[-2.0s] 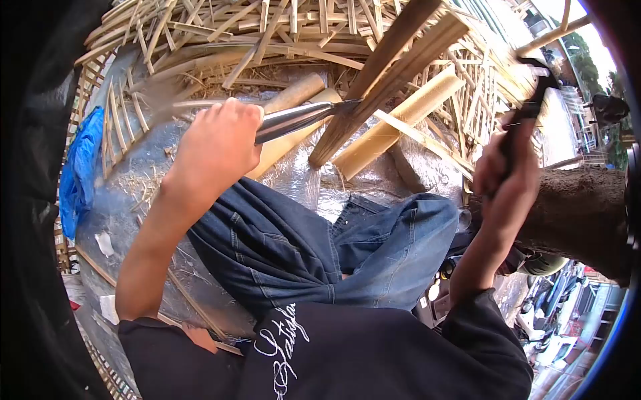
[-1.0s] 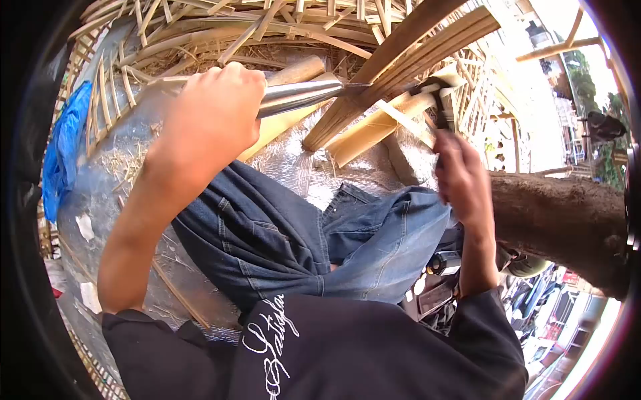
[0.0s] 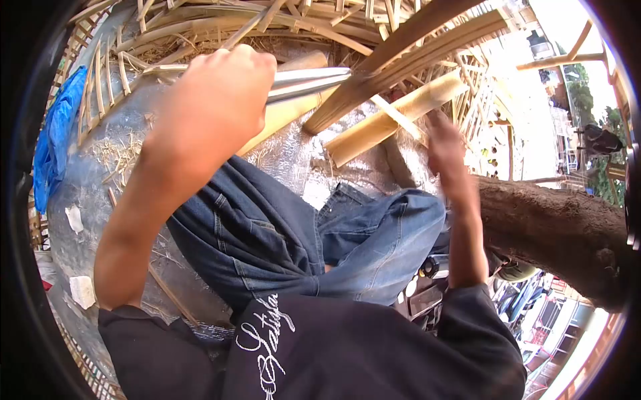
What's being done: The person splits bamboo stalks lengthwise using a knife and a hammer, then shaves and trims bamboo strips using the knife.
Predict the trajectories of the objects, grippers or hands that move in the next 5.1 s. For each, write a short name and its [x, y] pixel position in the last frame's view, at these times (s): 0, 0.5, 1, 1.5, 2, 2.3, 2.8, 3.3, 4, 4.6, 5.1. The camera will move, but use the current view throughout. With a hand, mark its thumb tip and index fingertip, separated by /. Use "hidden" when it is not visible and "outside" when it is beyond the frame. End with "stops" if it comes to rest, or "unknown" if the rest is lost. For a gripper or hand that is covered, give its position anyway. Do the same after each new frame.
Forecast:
metal-handled knife: [316, 80] [301, 75] [303, 64] [391, 122] [386, 163] [346, 174] [367, 129] [351, 116] [354, 117] [342, 120] [345, 119]
black claw hammer: [439, 120] [413, 126] [409, 144] [428, 155] stops
flat bamboo strip with node: [391, 48] [369, 33] [346, 32] [394, 18] [448, 137] [379, 134] [403, 70] [404, 59] [443, 89] [415, 76] [363, 54]
narrow split bamboo slat: [421, 60] [404, 40] [364, 39] [385, 25] [491, 151] [445, 142] [429, 54] [413, 33] [419, 65] [395, 68] [395, 84]
left hand: [246, 92]/[248, 72] [252, 85]/[240, 71] [276, 92]/[263, 77] [404, 147]/[396, 155] [521, 118]/[439, 47] [233, 22]/[299, 82] outside outside outside/[440, 2] outside outside
right hand: [499, 122]/[476, 124] [482, 138]/[474, 130] [403, 154]/[399, 160] [433, 155]/[433, 147] [392, 186]/[390, 185] [347, 197]/[355, 200] [360, 151]/[358, 181] [351, 134]/[354, 149] [351, 128]/[350, 148] [336, 128]/[343, 143] [339, 136]/[340, 162]

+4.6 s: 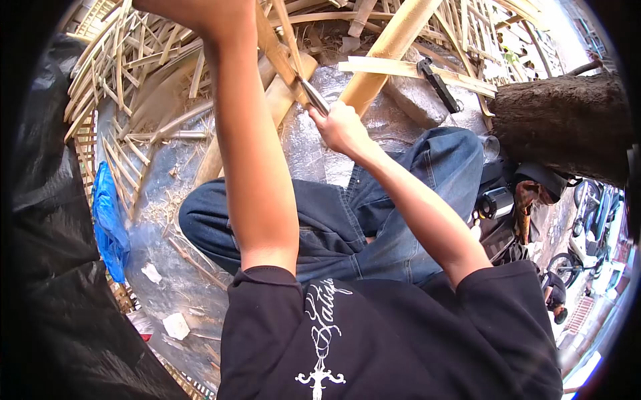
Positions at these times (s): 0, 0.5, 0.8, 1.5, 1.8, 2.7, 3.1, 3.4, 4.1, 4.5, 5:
metal-handled knife: [314, 97] [314, 96] [351, 109] [378, 95] [466, 99] [345, 132] [336, 143] [388, 147] [396, 125] [403, 122] [417, 134]
flat bamboo strip with node: [270, 45] [250, 49] [227, 53] [100, 107] [333, 274] [274, 227] [291, 322] [314, 81] [338, 85] [328, 84] [244, 73]
narrow split bamboo slat: [289, 35] [354, 32] [406, 95] stops
right hand: [309, 109]/[330, 117] [315, 115]/[333, 137] [349, 123]/[357, 152] [387, 119]/[355, 144] [434, 97]/[417, 99] [322, 127]/[306, 130] [329, 134]/[318, 151] [395, 170]/[383, 177] [396, 164]/[386, 173] [400, 163]/[393, 166] [411, 161]/[403, 173]

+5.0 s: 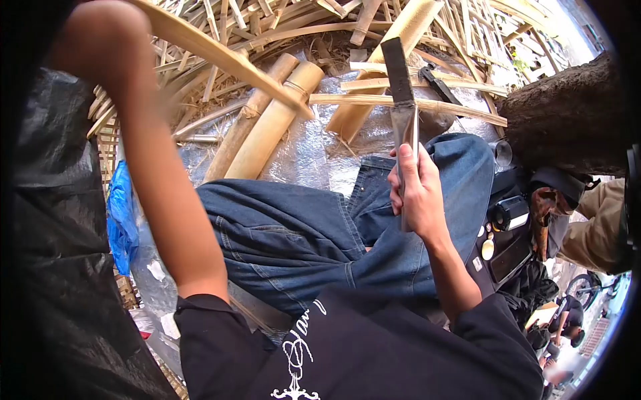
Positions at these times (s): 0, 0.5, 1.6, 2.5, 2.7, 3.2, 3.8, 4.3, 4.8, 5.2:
metal-handled knife: [405, 120] [372, 97] [271, 115] [266, 133] [294, 150] [321, 141] [304, 152] [309, 164] [293, 168] [301, 163]
flat bamboo strip with node: [225, 58] [230, 71] [181, 109] [183, 109] [189, 110] [208, 98] [202, 113] [206, 123] [210, 122] [209, 132]
right hand: [399, 148]/[393, 164] [374, 132]/[361, 143] [265, 159]/[279, 159] [273, 156]/[286, 153] [298, 166]/[310, 167] [322, 157]/[331, 164] [313, 176]/[325, 175] [313, 183]/[322, 181] [307, 185]/[316, 182] [304, 183]/[317, 180]

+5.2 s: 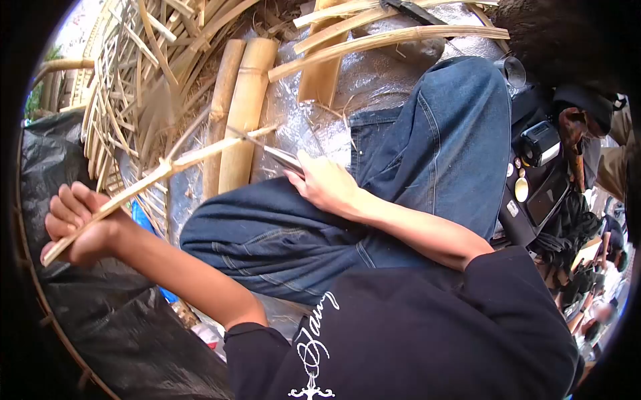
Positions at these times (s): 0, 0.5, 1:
metal-handled knife: [274, 154] [290, 150] [300, 148]
right hand: [285, 175]/[299, 165] [295, 174]/[308, 167] [305, 174]/[319, 166]

